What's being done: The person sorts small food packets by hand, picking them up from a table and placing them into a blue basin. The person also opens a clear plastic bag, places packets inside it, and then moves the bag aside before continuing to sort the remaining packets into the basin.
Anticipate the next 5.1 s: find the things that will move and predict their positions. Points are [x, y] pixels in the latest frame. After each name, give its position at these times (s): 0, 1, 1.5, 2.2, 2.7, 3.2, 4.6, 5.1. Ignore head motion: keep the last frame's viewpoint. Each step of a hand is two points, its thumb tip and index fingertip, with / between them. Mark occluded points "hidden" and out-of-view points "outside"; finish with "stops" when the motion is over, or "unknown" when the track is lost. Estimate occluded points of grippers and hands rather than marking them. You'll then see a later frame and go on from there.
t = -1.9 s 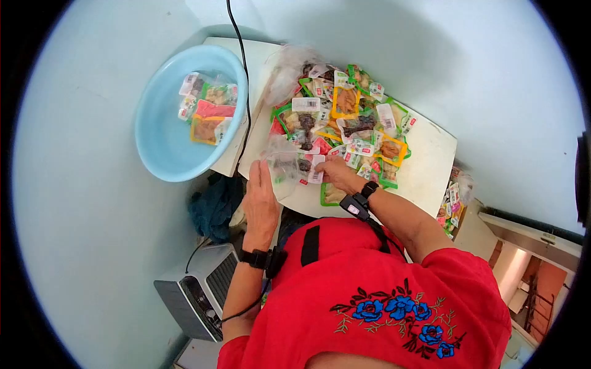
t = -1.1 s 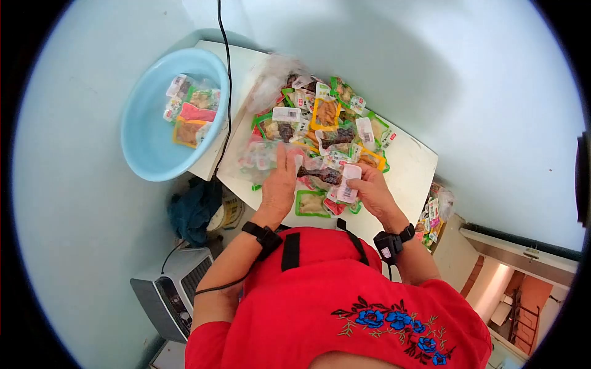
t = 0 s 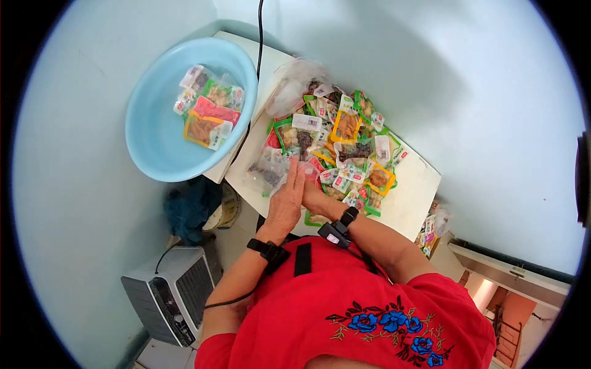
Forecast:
clear plastic zip bag: [274, 172] [284, 176] [287, 177] [292, 178] [289, 178] [285, 177] [272, 170] [282, 173]
green-edged snack packet: [373, 199] [373, 201] [372, 199] [389, 198] [342, 209] [341, 203] [273, 163] [279, 166]
right hand: [284, 185]/[280, 183] [374, 216]/[380, 214] [376, 206]/[377, 210] [393, 208]/[399, 208] [355, 199]/[363, 188] [350, 208]/[357, 205] [288, 172]/[290, 174] [354, 190]/[352, 189]

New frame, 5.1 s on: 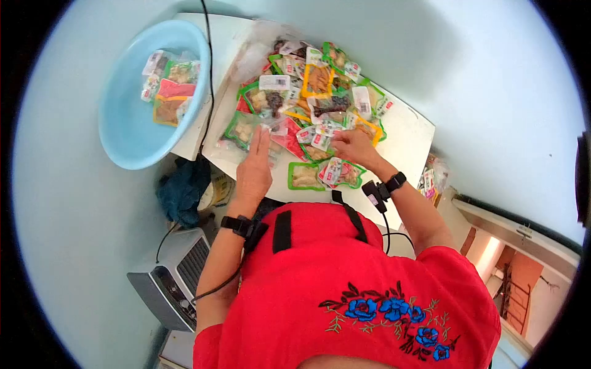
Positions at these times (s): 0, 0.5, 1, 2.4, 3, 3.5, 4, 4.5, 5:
clear plastic zip bag: [249, 137] [258, 138] [260, 139] [245, 137] [237, 136] [235, 137] [246, 140] [249, 144] [245, 140]
green-edged snack packet: [245, 131] [248, 131] [250, 131] [240, 130] [233, 121] [236, 122] [246, 126] stops
green-edged packet of pale food: [306, 176] [306, 176] [306, 176] [297, 155] [246, 145] [227, 144] stops
red snack packet: [327, 175] [327, 175] [365, 177] [323, 166] [323, 166] [323, 166] [340, 174] [346, 180] [333, 166]
small green and white snack packet: [342, 173] [341, 174] [371, 177] stops
right hand: [333, 146]/[332, 145] [349, 178]/[354, 165] [337, 175]/[334, 169] [308, 159]/[298, 144] [256, 150]/[250, 143] [250, 146]/[249, 147] [345, 159]/[348, 146] [343, 170]/[345, 154] [326, 151]/[323, 146]

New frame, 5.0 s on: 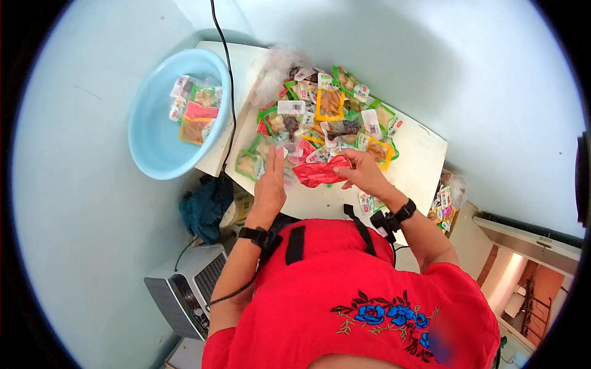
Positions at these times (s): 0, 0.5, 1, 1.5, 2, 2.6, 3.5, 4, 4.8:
clear plastic zip bag: [263, 159] [258, 157] [255, 156] [254, 155] [264, 159] [265, 158] [272, 172] [262, 165] [258, 162]
red snack packet: [322, 172] [284, 159] [244, 144] [234, 138] [269, 143] [278, 145] [280, 201] [206, 186] [176, 177]
left hand: [275, 183]/[279, 149] [273, 181]/[273, 146] [275, 178]/[275, 145] [267, 178]/[266, 143] [256, 176]/[257, 139] [249, 177]/[253, 141] [236, 181]/[257, 157] [231, 164]/[253, 154] [225, 155]/[228, 149]
right hand: [335, 168]/[333, 164] [308, 163]/[303, 161] [278, 159]/[273, 149] [263, 151]/[257, 148] [286, 158]/[281, 151] [286, 146]/[276, 135] [293, 163]/[289, 154] [287, 171]/[287, 157] [300, 160]/[299, 160]

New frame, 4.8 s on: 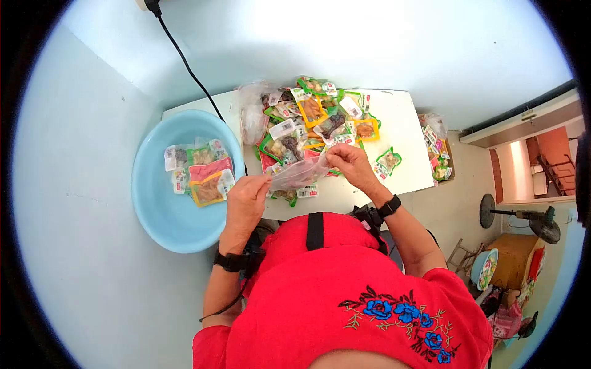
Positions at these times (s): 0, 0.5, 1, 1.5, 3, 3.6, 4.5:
clear plastic zip bag: [297, 176] [303, 173] [332, 158] [353, 151] [340, 160] [356, 159] [316, 183]
red snack packet: [305, 177] [314, 175] [340, 165] [355, 157] [360, 164] [338, 175] [312, 187]
left hand: [267, 186]/[267, 178] [260, 181]/[259, 177] [313, 161]/[307, 138] [329, 150]/[328, 145] [284, 158]/[281, 143] [334, 161]/[336, 154] [302, 161]/[303, 157]
right hand: [328, 157]/[327, 158] [339, 150]/[337, 154] [358, 143]/[356, 145] [369, 139]/[367, 138] [360, 155]/[362, 153] [365, 154]/[366, 148] [346, 203]/[328, 185]

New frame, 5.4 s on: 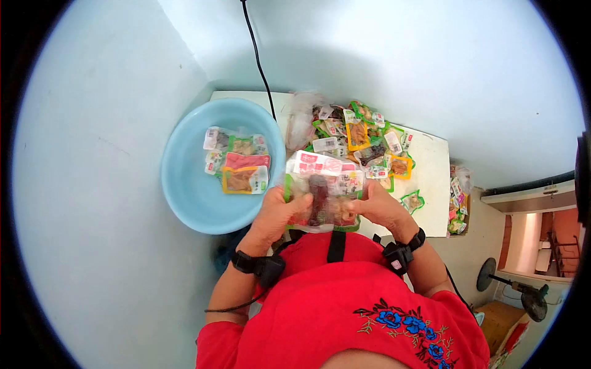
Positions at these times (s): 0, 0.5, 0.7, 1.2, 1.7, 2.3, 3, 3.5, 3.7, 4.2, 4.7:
clear plastic zip bag: [321, 192] [192, 171] [197, 174] [206, 174] stops
dark drumstick snack packet: [318, 196] [192, 174] [193, 173] [200, 176] stops
red snack packet: [325, 166] [184, 153] [192, 154] [206, 155] [208, 154] stops
clear plastic zip bag: hidden hidden hidden hidden hidden [301, 128] [330, 131] [411, 163] [428, 183] [427, 214] [396, 190]
left hand: [310, 199]/[311, 189] [189, 177]/[182, 170] [189, 169]/[189, 165] [196, 162]/[186, 153] [207, 166]/[200, 158] [302, 233]/[302, 218] [315, 195]/[303, 171] [323, 180]/[311, 161] [309, 159]/[306, 151] [308, 120]/[294, 112] [368, 145]/[359, 140]
right hand: [345, 206]/[336, 190] [382, 180]/[369, 168] [391, 181]/[380, 169] [407, 188]/[406, 184] [403, 180]/[402, 178] [303, 138]/[303, 135] [363, 125]/[361, 120] [442, 151]/[440, 145] [458, 175]/[458, 170] [464, 214]/[464, 209] [435, 186]/[433, 178]

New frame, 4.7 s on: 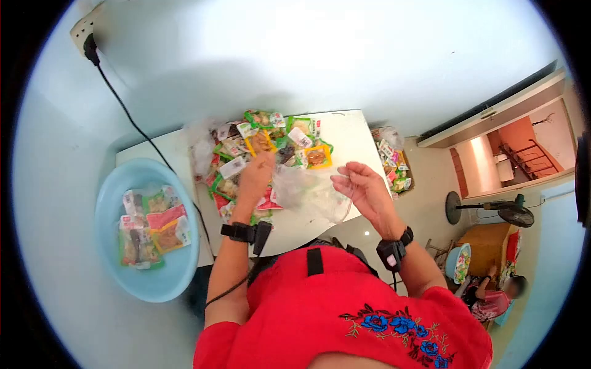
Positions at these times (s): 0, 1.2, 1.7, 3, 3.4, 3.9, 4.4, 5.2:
clear plastic zip bag: [311, 193] [294, 182] [298, 169] [302, 176] [301, 180] [297, 184] [290, 193] [272, 216]
left hand: [268, 156]/[260, 153] [232, 193]/[244, 199] [275, 205]/[268, 201] [267, 206]/[261, 203] [258, 213]/[256, 211] [254, 215]/[250, 212] [250, 227]/[252, 225] [281, 223]/[266, 225]
right hand: [353, 173]/[348, 165] [335, 170]/[331, 176] [338, 153]/[332, 160] [340, 154]/[331, 158] [339, 154]/[335, 161] [333, 159]/[328, 164] [323, 168]/[318, 173] [268, 210]/[261, 227]

